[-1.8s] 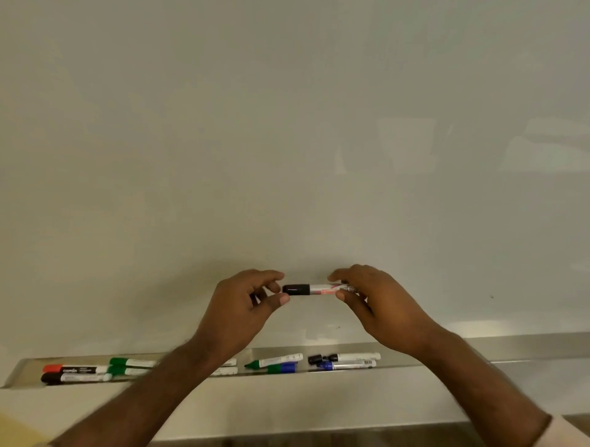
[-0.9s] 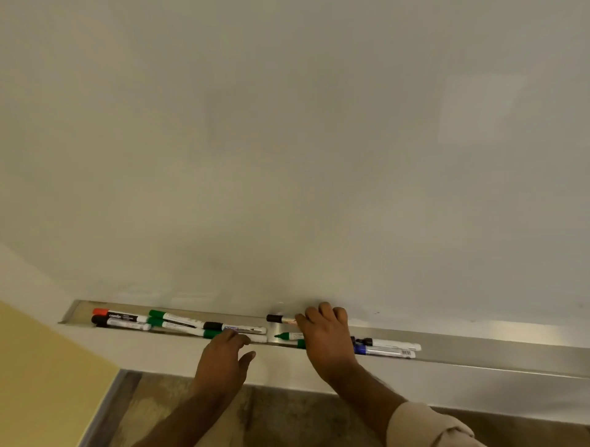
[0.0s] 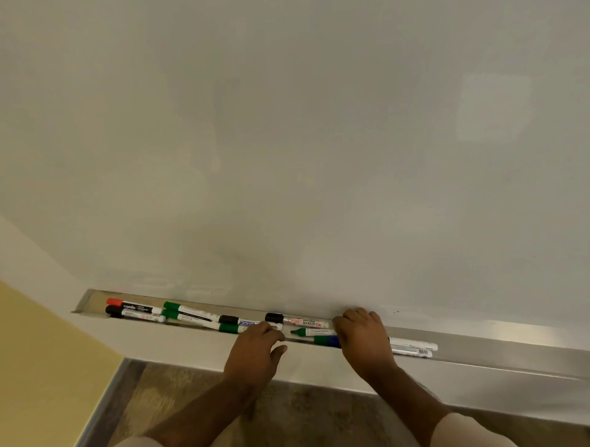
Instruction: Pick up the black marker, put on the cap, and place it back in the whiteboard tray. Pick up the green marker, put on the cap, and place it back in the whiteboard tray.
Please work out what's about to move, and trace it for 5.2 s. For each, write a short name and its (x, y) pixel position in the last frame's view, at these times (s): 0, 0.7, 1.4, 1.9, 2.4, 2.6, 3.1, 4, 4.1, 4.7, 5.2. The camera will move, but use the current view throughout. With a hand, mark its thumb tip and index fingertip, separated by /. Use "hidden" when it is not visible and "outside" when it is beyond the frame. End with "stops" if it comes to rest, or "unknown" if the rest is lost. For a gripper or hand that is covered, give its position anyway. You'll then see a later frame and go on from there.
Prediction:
green Camlin marker: (318, 333) (318, 333) (326, 330) (335, 325) (356, 314) (342, 300) (311, 276) (335, 252) (334, 253) (341, 278) (371, 298)
green marker cap: (321, 340) (321, 340) (316, 339) (313, 338) (307, 324) (304, 318) (303, 313) (254, 238) (258, 241) (292, 276) (340, 298)
left hand: (290, 341)/(290, 332) (325, 341)/(321, 331) (320, 336)/(306, 330) (323, 334)/(301, 339) (303, 319)/(300, 336) (301, 310)/(304, 333) (311, 318)/(298, 311) (247, 248)/(258, 228) (252, 250)/(264, 229) (285, 275)/(304, 272) (329, 294)/(345, 290)
right hand: (336, 341)/(336, 333) (345, 357)/(343, 349) (338, 330)/(334, 326) (350, 332)/(345, 324) (367, 325)/(363, 321) (350, 309)/(347, 305) (318, 298)/(308, 298) (375, 255)/(350, 245) (377, 256)/(351, 247) (384, 271)/(361, 288) (416, 294)/(393, 313)

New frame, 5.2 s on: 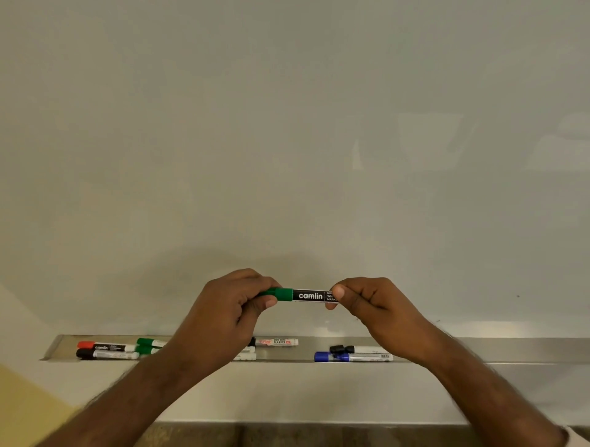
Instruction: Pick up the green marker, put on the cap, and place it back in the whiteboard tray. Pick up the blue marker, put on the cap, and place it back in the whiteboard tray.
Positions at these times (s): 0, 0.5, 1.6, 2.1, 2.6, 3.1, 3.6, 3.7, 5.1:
green Camlin marker: (309, 295) (335, 327) (258, 319) (329, 329) stops
green marker cap: (279, 294) (281, 337) (263, 355) stops
blue marker: (363, 358) (363, 358) (363, 358) (357, 344) (394, 347) (394, 329) (410, 240) (419, 220) (383, 228)
blue marker cap: (322, 357) (322, 357) hidden (322, 354) (328, 356) (319, 322) (325, 241) (329, 225) (358, 229)
left hand: (273, 294)/(286, 290) (276, 339)/(284, 328) (255, 360)/(258, 349) (325, 356)/(326, 343) (330, 356)/(330, 349) (317, 326)/(318, 316) (318, 250)/(323, 236) (320, 239)/(324, 222) (344, 241)/(352, 227)
right hand: (338, 285)/(325, 305) (330, 333)/(326, 330) (314, 345)/(310, 340) (364, 357)/(355, 352) (382, 356)/(378, 350) (384, 335)/(375, 333) (392, 252)/(378, 247) (395, 241)/(382, 227) (375, 236)/(362, 236)

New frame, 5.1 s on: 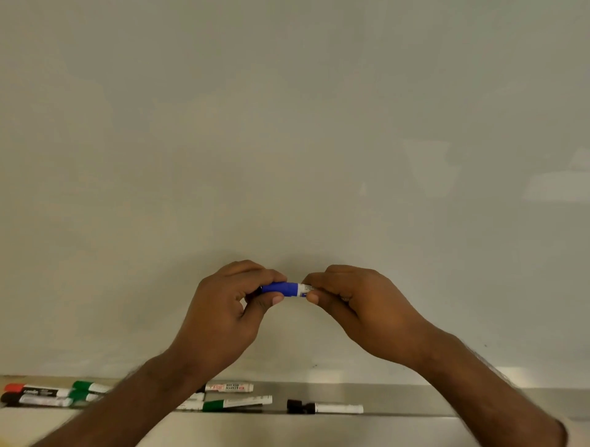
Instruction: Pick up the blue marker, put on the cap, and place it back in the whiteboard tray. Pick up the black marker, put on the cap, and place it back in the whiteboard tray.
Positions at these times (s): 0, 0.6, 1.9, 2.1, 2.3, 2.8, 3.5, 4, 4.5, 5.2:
blue marker: (305, 290) (309, 363) (295, 400) stops
blue marker cap: (279, 289) (287, 363) hidden hidden hidden (270, 399) stops
black marker with white barrel: (333, 408) (333, 408) (336, 409) (346, 411) (350, 408) (341, 351) (329, 259) (324, 278) (323, 309) (308, 392)
black marker cap: (294, 406) (294, 406) (295, 409) (292, 410) (288, 407) (272, 342) (261, 254) (287, 275) (295, 306) (286, 390)
left hand: (280, 294)/(288, 278) (273, 369)/(278, 358) (298, 414)/(297, 402) (295, 411)/(296, 400) (294, 408)/(294, 400) (272, 346)/(279, 336) (260, 268)/(267, 242) (285, 280)/(295, 269) (294, 314)/(303, 301) (245, 402)/(252, 390)
right hand: (311, 290)/(300, 288) (324, 362)/(311, 356) (342, 412)/(336, 401) (350, 410)/(345, 401) (354, 405)/(349, 399) (349, 355)/(340, 345) (350, 267)/(333, 251) (344, 276)/(328, 279) (335, 311)/(326, 311) (321, 395)/(308, 380)

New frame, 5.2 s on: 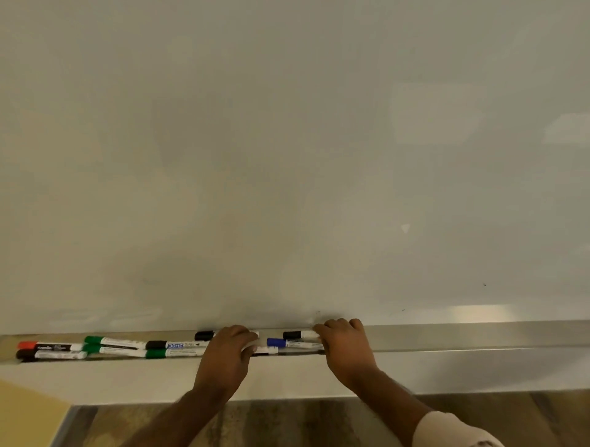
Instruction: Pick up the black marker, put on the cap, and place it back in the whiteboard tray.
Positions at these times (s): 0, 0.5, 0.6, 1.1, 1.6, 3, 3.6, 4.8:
black-capped marker with red print: (210, 335) (226, 334) (229, 337) (254, 342) (256, 343) (262, 339) stops
blue marker: (298, 345) (298, 345) (303, 345) (321, 349) (315, 349) (302, 353) stops
blue marker cap: (276, 343) (276, 343) (281, 342) (300, 349) (296, 349) (291, 351) stops
black marker with white barrel: (313, 335) (303, 335) (307, 335) (321, 339) (310, 340) (304, 344) stops
black marker cap: (291, 335) (288, 335) (293, 335) (305, 338) (292, 339) stops
green-capped white marker: (115, 342) (115, 342) (115, 342) (115, 342) (115, 342) (115, 342) (115, 343) (135, 346)
left hand: (252, 346)/(258, 336) (234, 344)/(239, 331) (234, 344)/(241, 332) (252, 347)/(264, 332) (254, 346)/(264, 333) (188, 357)/(200, 341) (154, 367)/(166, 349) (118, 355)/(129, 345)
right hand: (324, 337)/(312, 324) (309, 342)/(303, 330) (316, 341)/(308, 328) (326, 344)/(317, 329) (314, 345)/(308, 331) (306, 343)/(304, 330) (310, 344)/(308, 330) (244, 351)/(249, 336)

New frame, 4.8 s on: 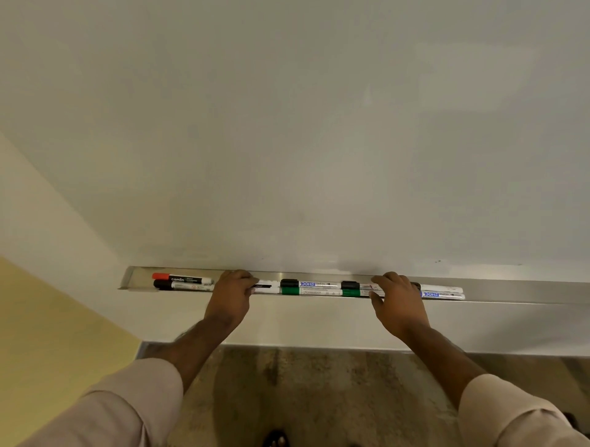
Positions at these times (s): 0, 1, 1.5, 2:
red-capped marker: (183, 278) (184, 278) (199, 279) (204, 280)
black-capped white marker: (183, 286) (192, 287) (201, 287) (207, 288)
left hand: (249, 289)/(256, 281) (177, 298)/(187, 282) (198, 287)/(202, 279) (208, 283)/(209, 280)
right hand: (372, 292)/(373, 279) (361, 296)/(356, 283) (358, 300)/(356, 286) (352, 302)/(351, 285)

